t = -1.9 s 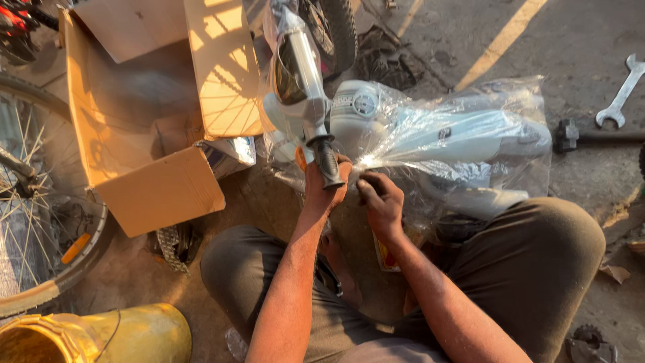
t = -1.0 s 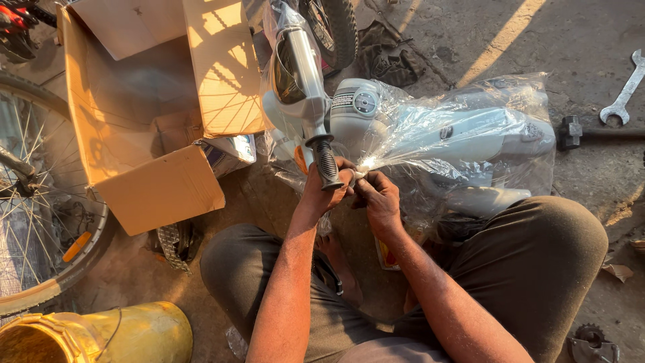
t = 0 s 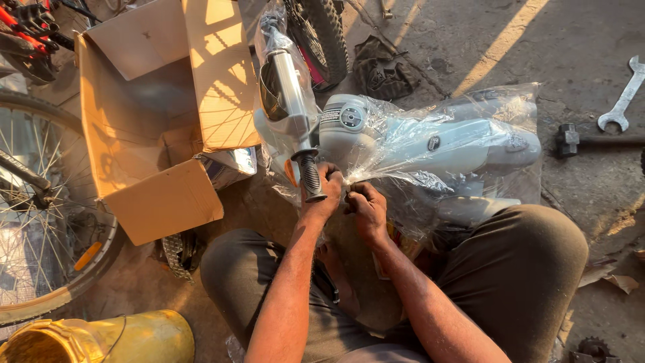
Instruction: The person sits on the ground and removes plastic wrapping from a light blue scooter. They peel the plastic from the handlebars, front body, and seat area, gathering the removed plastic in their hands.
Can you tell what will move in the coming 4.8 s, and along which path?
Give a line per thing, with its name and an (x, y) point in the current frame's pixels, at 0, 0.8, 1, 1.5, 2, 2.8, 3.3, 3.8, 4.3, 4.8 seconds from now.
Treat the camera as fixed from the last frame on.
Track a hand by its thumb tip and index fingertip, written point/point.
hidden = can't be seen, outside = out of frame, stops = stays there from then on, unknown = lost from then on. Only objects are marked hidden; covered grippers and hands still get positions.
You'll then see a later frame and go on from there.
light blue toy scooter: (390, 147) (390, 147) (390, 147) (390, 147) (390, 147) (375, 136) (388, 146) (387, 148) (375, 140) (375, 141)
clear plastic wrapping: (405, 158) (404, 159) (404, 158) (404, 155) (404, 155) (413, 155) (408, 156) (405, 159) (389, 155) (393, 155)
left hand: (337, 173)/(338, 172) (338, 169)/(334, 170) (336, 166)/(333, 163) (247, 150)/(241, 150) (240, 85)/(260, 95) (240, 95)/(245, 105) (255, 134)/(252, 135) (266, 148)/(261, 148) (244, 154)/(251, 154) (359, 197)/(362, 195)
right hand: (353, 193)/(349, 191) (346, 188)/(347, 190) (347, 184)/(347, 186) (383, 125)/(387, 122) (415, 86)/(419, 79) (336, 147)/(336, 134) (281, 174)/(259, 133) (294, 173)/(306, 121) (471, 83)/(477, 81) (388, 91)/(394, 93)

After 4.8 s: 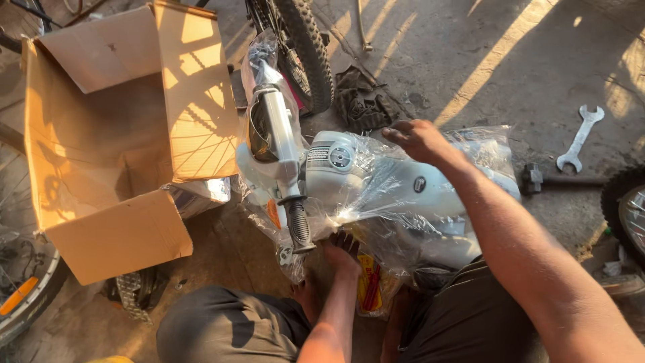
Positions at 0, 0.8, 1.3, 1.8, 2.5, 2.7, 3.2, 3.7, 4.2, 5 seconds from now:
light blue toy scooter: (375, 182) (378, 190) (401, 141) (478, 233) (414, 158) (409, 160) (407, 166) (398, 180) (390, 180) (377, 171)
clear plastic wrapping: (393, 197) (394, 207) (343, 148) (447, 257) (398, 184) (390, 180) (400, 181) (390, 200) (383, 201) (367, 190)
left hand: (352, 234)/(355, 232) (348, 213)/(352, 210) (373, 200)/(381, 193) (455, 104)/(463, 96) (433, 74)/(434, 71) (426, 97)/(425, 95) (379, 117)/(372, 109) (397, 299)/(388, 293) (369, 280)/(370, 259) (354, 177)/(340, 166)
right hand: (390, 132)/(393, 133) (356, 128)/(356, 153) (502, 131)/(453, 129) (619, 247)/(575, 202) (494, 174)/(471, 161) (480, 172)/(461, 167) (469, 170)/(448, 172) (474, 148)/(472, 141) (433, 167)/(471, 132) (390, 187)/(401, 166)

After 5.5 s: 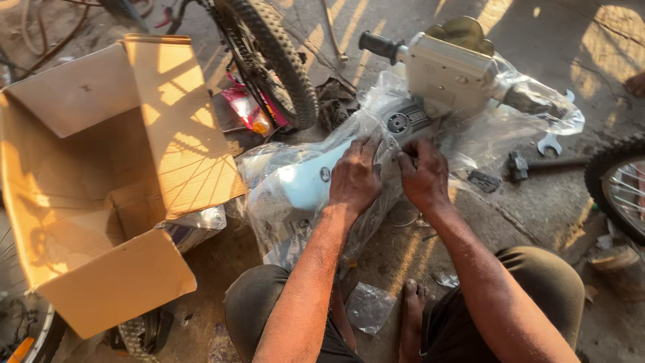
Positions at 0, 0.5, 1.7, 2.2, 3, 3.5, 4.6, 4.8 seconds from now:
clear plastic wrapping: (378, 176) (353, 168) (356, 161) (405, 168) (408, 166) (408, 166) (395, 171) (394, 174)
left hand: (371, 168)/(375, 132) (414, 155)/(415, 140) (422, 132)/(427, 127) (416, 136)/(420, 135) (429, 127)/(426, 124) (426, 124)/(429, 124) (408, 129)/(419, 118) (416, 131)/(430, 116)
right hand: (398, 154)/(406, 150) (416, 150)/(413, 141) (435, 153)/(433, 146) (472, 155)/(454, 134) (450, 123)/(442, 116) (454, 133)/(448, 126) (411, 154)/(413, 155) (411, 153)/(413, 162)

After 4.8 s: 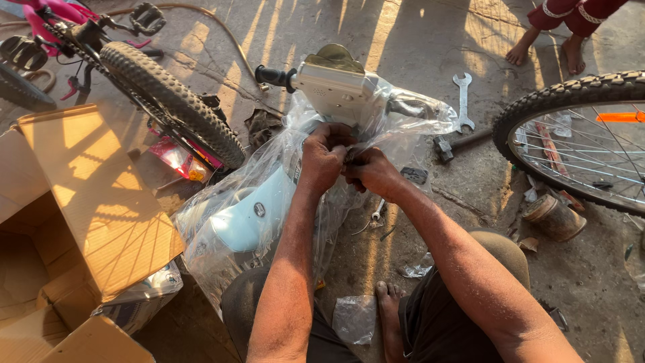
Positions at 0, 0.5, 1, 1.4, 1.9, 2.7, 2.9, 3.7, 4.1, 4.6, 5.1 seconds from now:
clear plastic wrapping: (331, 194) (332, 203) (335, 198) (338, 190) (336, 195) (337, 195) (333, 201) (351, 172) (377, 154) (356, 159) (342, 158)
left hand: (338, 150)/(347, 133) (341, 169)/(348, 142) (345, 166)/(349, 163) (348, 151)/(348, 146) (350, 142)/(351, 145) (346, 139)/(346, 146) (354, 148)/(353, 148) (363, 123)/(370, 118) (374, 86)/(371, 83) (348, 102)/(346, 103) (332, 103)/(334, 107)
right hand: (342, 169)/(347, 177) (349, 163)/(357, 179) (351, 171)/(358, 185) (357, 167)/(356, 172) (354, 163)/(348, 164) (360, 182)/(356, 161) (347, 185)/(347, 169) (427, 127)/(431, 123) (431, 114)/(430, 114) (406, 154)/(398, 165) (379, 104)/(369, 85)

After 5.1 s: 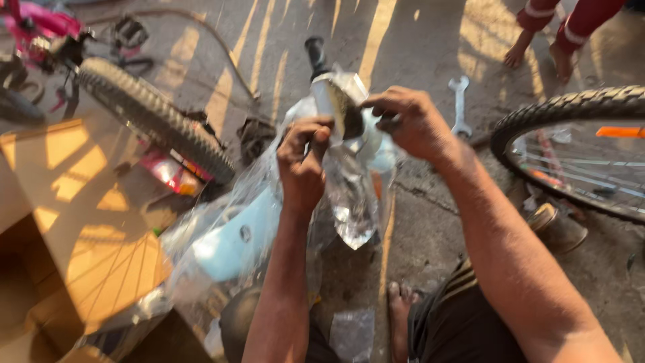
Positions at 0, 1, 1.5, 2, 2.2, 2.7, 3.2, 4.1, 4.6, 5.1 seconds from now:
clear plastic wrapping: (338, 187) (327, 206) (333, 192) (336, 197) (337, 200) (333, 206) (336, 202) (338, 205) (343, 205) (345, 209)
left hand: (325, 128)/(327, 132) (315, 151)/(317, 143) (337, 157)/(338, 150) (337, 153)/(338, 148) (335, 157)/(336, 154) (329, 178)/(326, 157) (325, 185)/(327, 178) (330, 185)/(331, 173) (335, 191)/(336, 172) (340, 196)/(341, 173)
right hand: (377, 123)/(365, 105) (358, 275)/(345, 242) (395, 191)/(393, 177) (355, 191)/(354, 171) (348, 190)/(353, 177) (342, 209)/(343, 204) (358, 183)/(354, 192) (355, 189)/(347, 190) (360, 191)/(361, 201) (350, 190)/(349, 181)

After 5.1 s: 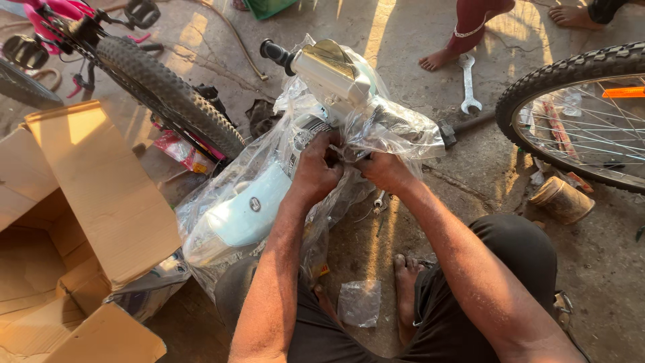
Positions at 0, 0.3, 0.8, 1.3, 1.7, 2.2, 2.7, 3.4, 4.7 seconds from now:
clear plastic wrapping: (345, 176) (342, 178) (337, 175) (337, 171) (344, 169) stops
left hand: (339, 162)/(339, 140) (345, 150)/(342, 152) (336, 154)/(330, 144) (336, 163)/(333, 153) (332, 152)/(332, 149) (333, 149)/(330, 145) (335, 166)/(333, 162) (344, 177)/(343, 177) (339, 161)/(333, 167)
right hand: (349, 159)/(349, 152) (354, 154)/(351, 157) (345, 191)/(347, 187) (342, 178)/(345, 171) (365, 163)/(360, 168) (346, 191)/(349, 188) (340, 208)/(346, 205) (351, 185)/(346, 183) (358, 166)/(354, 164)

